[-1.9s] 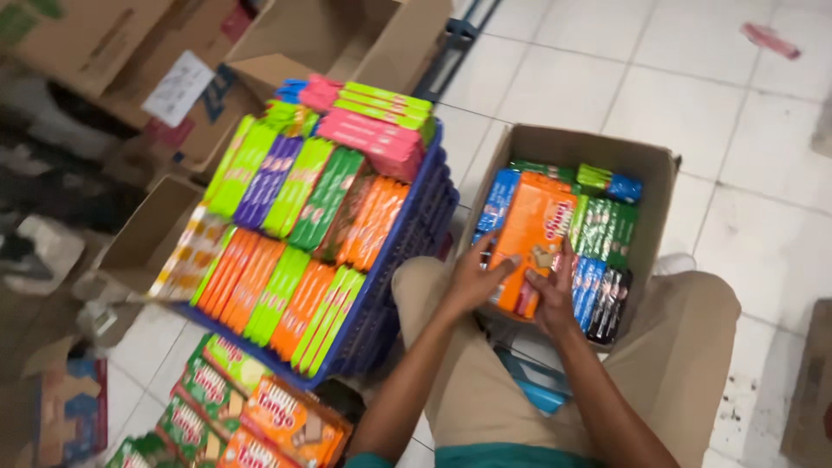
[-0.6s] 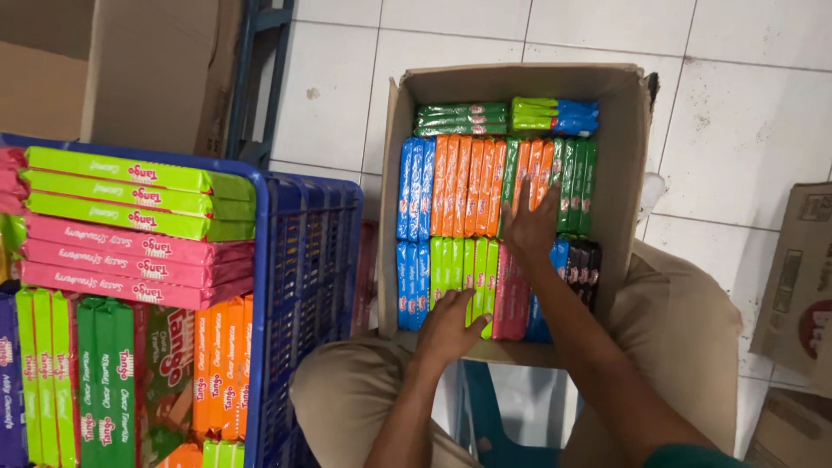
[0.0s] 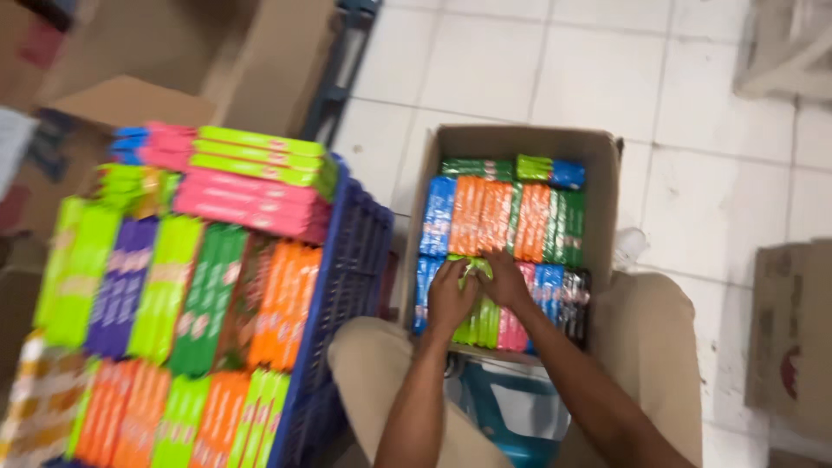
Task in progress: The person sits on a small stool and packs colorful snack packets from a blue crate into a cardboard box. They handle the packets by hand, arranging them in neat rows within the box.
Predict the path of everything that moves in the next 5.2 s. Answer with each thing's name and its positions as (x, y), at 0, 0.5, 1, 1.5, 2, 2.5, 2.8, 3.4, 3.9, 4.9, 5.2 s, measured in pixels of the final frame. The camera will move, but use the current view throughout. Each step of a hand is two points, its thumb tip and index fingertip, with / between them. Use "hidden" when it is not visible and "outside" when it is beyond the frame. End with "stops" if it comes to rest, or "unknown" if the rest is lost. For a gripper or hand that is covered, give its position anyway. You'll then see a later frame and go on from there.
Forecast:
bunch of dark green wafer packets: (208, 299) (208, 299) (236, 265) (243, 285) (524, 289) (593, 180) (573, 208) (573, 207) (571, 219) stops
bunch of lime green wafer packets: (164, 289) (164, 289) (164, 289) (164, 289) (164, 289) (164, 289) (164, 289) (164, 289) (164, 289) (223, 257) (225, 258)
left hand: (470, 277)/(469, 265) (279, 324)/(242, 310) (268, 303)/(229, 281) (264, 334)/(219, 305) (510, 313)/(493, 270) (519, 294)/(510, 268) (520, 288)/(508, 270) (514, 291)/(502, 275) (482, 283)/(480, 270) (248, 282)/(208, 259) (250, 277)/(206, 258)
right hand: (475, 272)/(478, 250) (364, 418)/(351, 377) (354, 415)/(342, 376) (365, 411)/(363, 363) (529, 296)/(552, 255) (570, 192)/(609, 164) (552, 208)/(575, 189) (544, 217)/(565, 201) (484, 274)/(488, 257) (361, 369)/(366, 361) (358, 367)/(362, 361)

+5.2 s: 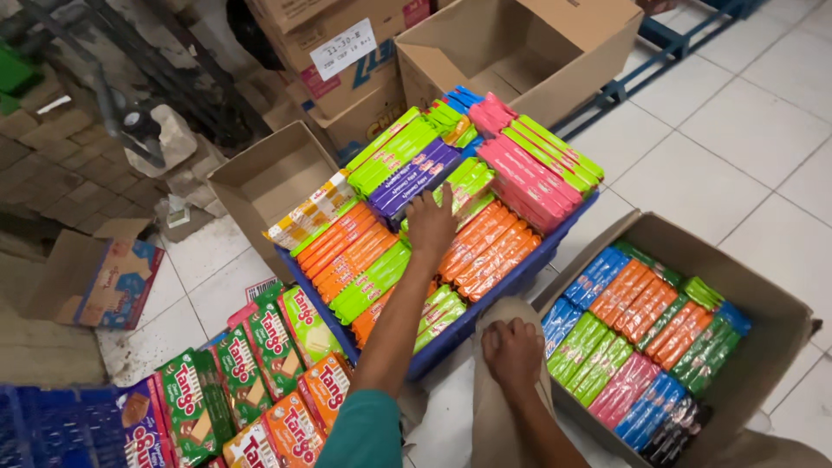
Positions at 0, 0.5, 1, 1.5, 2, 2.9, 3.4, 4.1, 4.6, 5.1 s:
bunch of lime green wafer packets: (458, 194) (537, 283) (750, 387) (809, 337) (775, 361) (755, 366) (749, 386) stops
bunch of purple wafer packets: (413, 179) (413, 179) (413, 179) (413, 179) (413, 179) (413, 179) (413, 179) (413, 179) (433, 187) (445, 204)
left hand: (458, 218)/(445, 186) (535, 299)/(507, 248) (667, 385)/(660, 359) (648, 391)/(643, 372) (649, 395)/(647, 377) (640, 394)/(637, 378) (636, 359)/(641, 352) (428, 286)/(421, 270) (446, 210)/(429, 182) (449, 229)/(426, 195)
right hand: (490, 333)/(494, 332) (569, 326)/(556, 310) (749, 378)/outside (776, 338)/(831, 320) (746, 361)/(789, 342) (711, 356)/(756, 359) (638, 370)/(646, 364) (481, 369)/(489, 361) (491, 359)/(503, 355) (491, 362)/(500, 360)

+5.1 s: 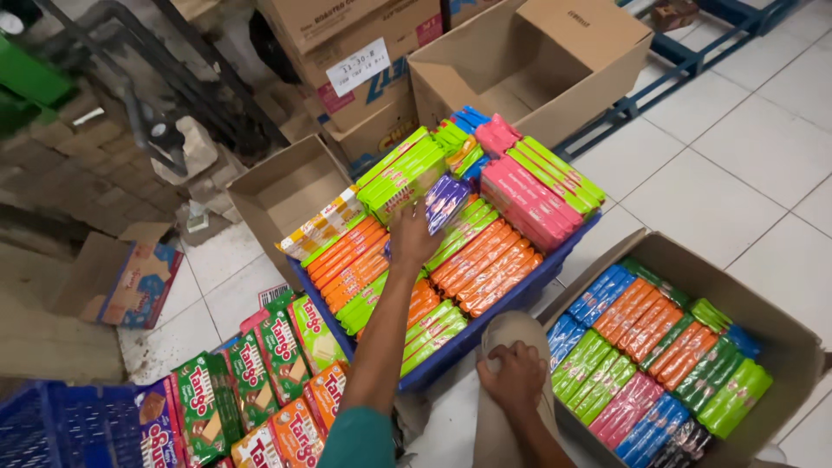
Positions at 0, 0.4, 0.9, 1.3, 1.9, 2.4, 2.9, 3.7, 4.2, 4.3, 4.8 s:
bunch of purple wafer packets: (441, 204) (563, 308) (709, 307) (686, 268) (676, 269) stops
yellow and white wafer packet: (321, 224) (321, 224) (321, 224) (321, 224) (321, 224) (321, 224) (321, 224) (340, 204) (465, 261) (528, 298) (637, 372)
left hand: (444, 228)/(423, 196) (560, 324)/(528, 280) (629, 335)/(629, 310) (642, 339)/(643, 322) (645, 329)/(642, 315) (618, 293)/(623, 297) (399, 283)/(394, 279) (333, 216)/(328, 206) (455, 292)/(444, 268) (518, 325)/(508, 297) (586, 370)/(591, 347)
right hand: (481, 356)/(491, 355) (580, 356)/(582, 319) (694, 319)/(741, 309) (679, 281)/(695, 251) (651, 264)/(662, 252) (582, 348)/(584, 331) (479, 372)/(480, 356) (471, 360)/(480, 338) (504, 372)/(513, 355) (542, 372)/(554, 348) (624, 363)/(643, 355)

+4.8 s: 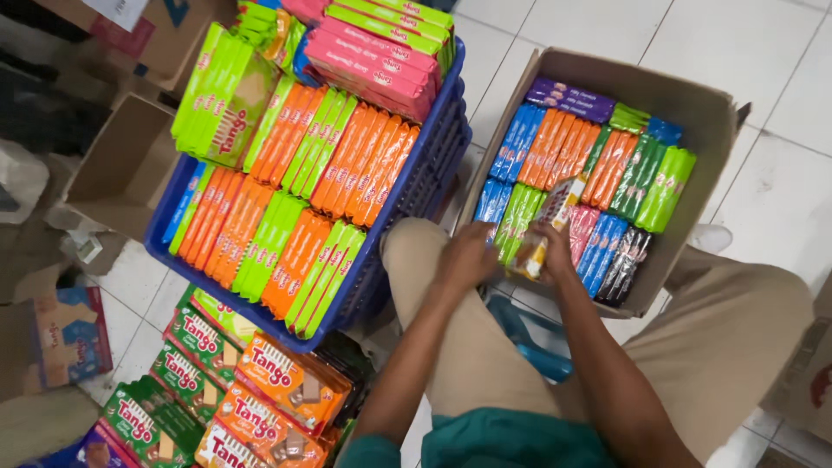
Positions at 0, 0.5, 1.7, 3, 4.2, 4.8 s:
yellow and white wafer packet: (549, 227) (485, 188) (475, 206) stops
bunch of lime green wafer packets: (224, 99) (224, 99) (224, 99) (289, 184) (511, 208) (497, 215)
left hand: (493, 251)/(494, 225) (479, 213)/(479, 203) (324, 202)/(312, 199) (316, 235)/(268, 203) (478, 254)/(462, 238) (482, 249)/(464, 238)
right hand: (534, 225)/(552, 208) (477, 203)/(494, 188) (409, 268)/(416, 245) (396, 259)/(407, 235) (489, 224)/(522, 202) (473, 239)/(497, 215)

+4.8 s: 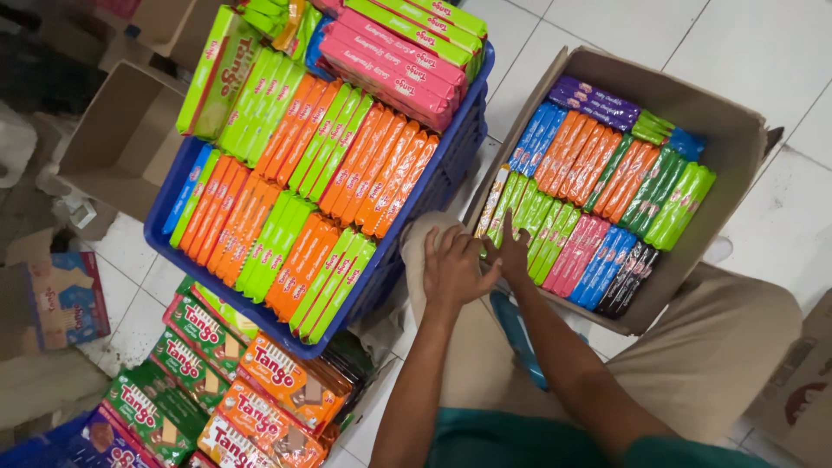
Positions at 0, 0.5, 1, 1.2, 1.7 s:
single lime green wafer packet: (218, 73) (218, 73) (223, 70) (245, 61) (238, 73)
left hand: (499, 258)/(481, 244) (423, 283)/(425, 262) (227, 128)/(196, 111) (236, 101)/(197, 72) (217, 127)/(197, 107)
right hand: (485, 235)/(512, 211) (432, 249)/(429, 245) (412, 259)/(424, 254) (415, 254)/(429, 252) (407, 256)/(418, 256)

